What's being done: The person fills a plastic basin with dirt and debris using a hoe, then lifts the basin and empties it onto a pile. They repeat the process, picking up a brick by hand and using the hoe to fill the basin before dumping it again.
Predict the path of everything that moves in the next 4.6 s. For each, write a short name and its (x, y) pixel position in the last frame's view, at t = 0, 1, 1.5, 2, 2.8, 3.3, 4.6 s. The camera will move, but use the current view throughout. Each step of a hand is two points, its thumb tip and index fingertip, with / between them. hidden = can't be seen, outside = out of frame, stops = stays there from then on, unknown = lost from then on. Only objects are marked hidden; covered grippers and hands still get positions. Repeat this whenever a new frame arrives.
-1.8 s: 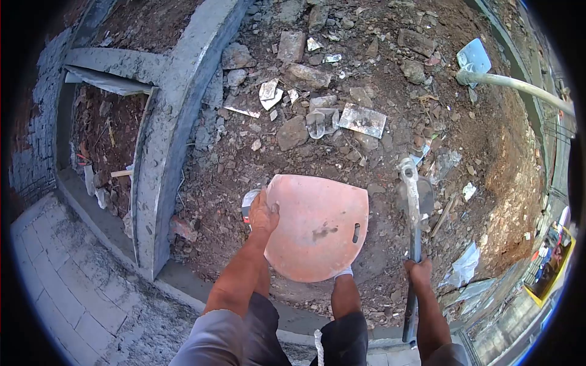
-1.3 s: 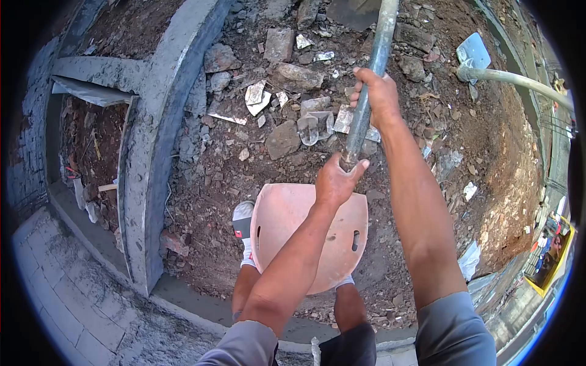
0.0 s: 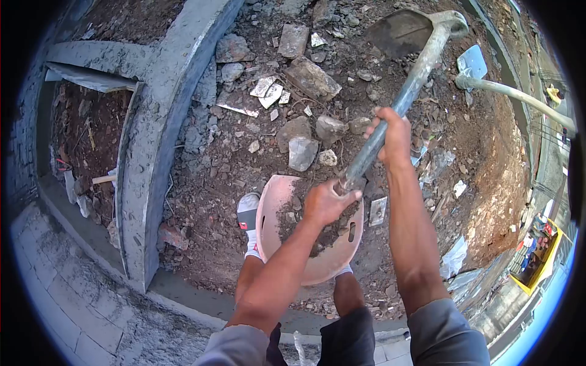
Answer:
hoe with blue-grey metal handle: (407, 94) (334, 244) (372, 114) (357, 172) (420, 106) (393, 168) (355, 209)
left hand: (360, 195)/(341, 194) (342, 326)/(330, 327) (383, 176)/(372, 180) (361, 264)/(355, 266) (397, 201)/(388, 199) (369, 253)/(359, 251) (329, 291)/(316, 285)
right hand: (379, 109)/(379, 113) (322, 283)/(324, 279) (361, 100)/(361, 104) (345, 201)/(346, 203) (404, 125)/(403, 127) (378, 186)/(377, 188) (343, 222)/(341, 224)

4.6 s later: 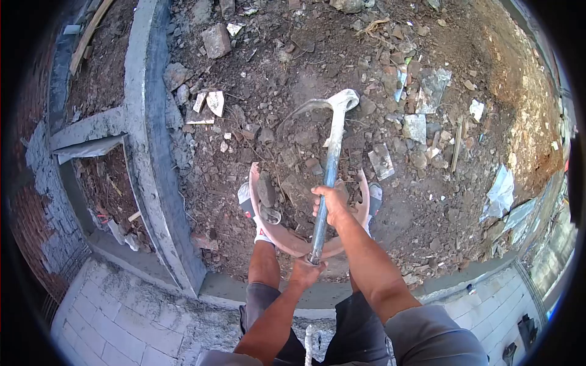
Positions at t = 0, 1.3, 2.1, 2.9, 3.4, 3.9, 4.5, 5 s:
hoe with blue-grey metal handle: (331, 169) (378, 164) (457, 106) (349, 193) (430, 94) (364, 141) (336, 242) (380, 240)
left hand: (327, 263)/(316, 258) (309, 220)/(299, 211) (387, 153)/(374, 142) (313, 277)/(303, 270) (361, 149)/(350, 143) (313, 227)/(299, 222) (314, 321)/(301, 320) (334, 318)/(323, 306)
right hand: (314, 187)/(316, 190) (358, 163)/(355, 165) (441, 96)/(440, 100) (333, 213)/(334, 212) (411, 89)/(409, 91) (344, 147)/(342, 150) (319, 273)/(321, 274) (362, 270)/(365, 266)

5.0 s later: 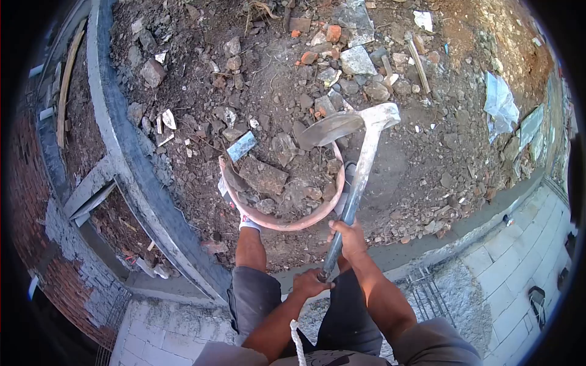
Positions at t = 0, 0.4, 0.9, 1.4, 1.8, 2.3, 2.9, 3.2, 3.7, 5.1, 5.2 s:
pink plastic scoop basin: (283, 179) (283, 179) (287, 173) (283, 177) (282, 180) (282, 184) (279, 183) (277, 181) (314, 182) (338, 189) (323, 204)
hoe with blue-grey metal handle: (358, 188) (415, 186) (409, 177) (410, 186) stops
left hand: (334, 287)/(322, 276) (305, 209)/(298, 207) (258, 207)/(250, 206) (223, 189)/(222, 192) (230, 185)/(227, 189) (225, 184)/(234, 189) (227, 187)/(238, 189) (231, 190)/(241, 193) (282, 145)/(284, 165) (266, 179)/(271, 188) (258, 199)/(261, 206)
right hand: (332, 222)/(338, 217) (408, 196)/(412, 198) (413, 192)/(417, 184) (339, 147)/(346, 144) (334, 137)/(337, 143) (327, 133)/(333, 144) (322, 142)/(327, 154) (318, 158)/(322, 167) (377, 189)/(362, 199) (410, 171)/(404, 175) (389, 179)/(386, 185)

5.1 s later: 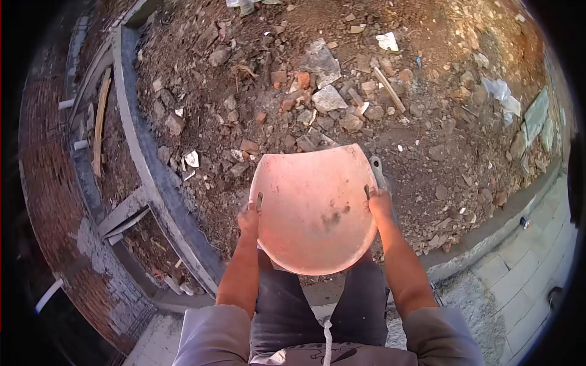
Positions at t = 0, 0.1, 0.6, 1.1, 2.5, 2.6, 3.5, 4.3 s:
pink plastic scoop basin: (313, 209) (308, 223) (303, 229) (326, 196) (310, 193) stops
hoe with blue-grey metal handle: (383, 183) (383, 183) (383, 183) (383, 183) (395, 199) (403, 172) (332, 186) (287, 125)
left hand: (251, 202)/(257, 209) (253, 218)/(258, 224) (255, 224)/(259, 228) (270, 177)/(272, 179) (349, 199)/(346, 200) (382, 201)/(375, 198) (326, 258)/(320, 257) (281, 198)/(274, 201)
right hand: (371, 188)/(370, 192) (357, 197)/(357, 203) (346, 212)/(345, 219) (356, 156)/(358, 163) (386, 195)/(388, 195) (396, 167)/(398, 166) (317, 193)/(322, 188) (278, 129)/(279, 131)

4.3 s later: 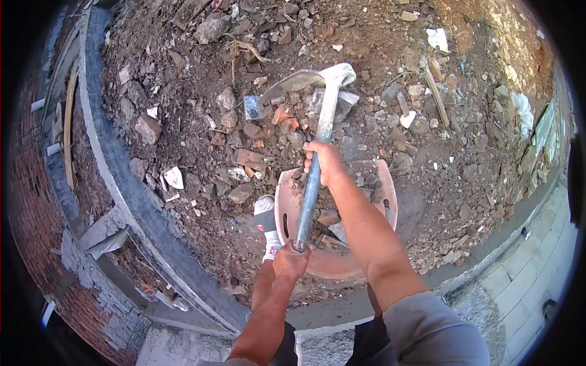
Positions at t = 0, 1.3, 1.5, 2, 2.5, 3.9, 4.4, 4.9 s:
hoe with blue-grey metal handle: (321, 142) (397, 172) (373, 245) (474, 169) (432, 160) (383, 136) (341, 255) (426, 236)
left hand: (311, 248)/(299, 248) (338, 263)/(323, 256) (333, 319)/(319, 316) (414, 168)/(410, 165) (368, 201)/(352, 191) (309, 202)/(292, 194) (270, 329)/(254, 318) (343, 264)/(341, 254)
right hand: (307, 148)/(308, 151) (382, 169)/(381, 173) (363, 252)/(364, 252) (475, 158)/(473, 159) (422, 150)/(422, 153) (370, 127)/(367, 130) (327, 251)/(324, 254) (420, 226)/(416, 229)

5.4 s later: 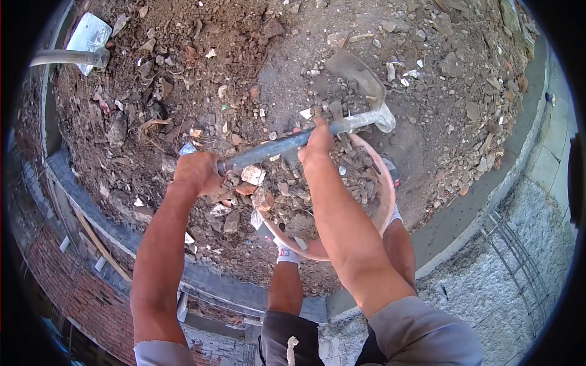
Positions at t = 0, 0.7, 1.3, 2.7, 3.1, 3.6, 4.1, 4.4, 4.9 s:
hoe with blue-grey metal handle: (316, 134) (301, 214) (385, 229) (350, 250) (407, 216) (460, 197) (474, 200) (465, 208) (450, 225)
left hand: (220, 176)/(214, 169) (348, 298)/(339, 300) (385, 307)/(372, 304) (381, 322)/(371, 326) (396, 299)/(380, 291) (334, 253)/(327, 253) (307, 251)/(302, 255) (302, 248)/(293, 249) (283, 244)/(276, 249)
right hand: (317, 116)/(313, 121) (299, 213)/(305, 219) (368, 248)/(372, 249) (342, 267)/(347, 267) (390, 234)/(394, 225) (458, 204)/(463, 198) (482, 227)/(488, 219) (474, 237)/(478, 227) (431, 197)/(436, 188)

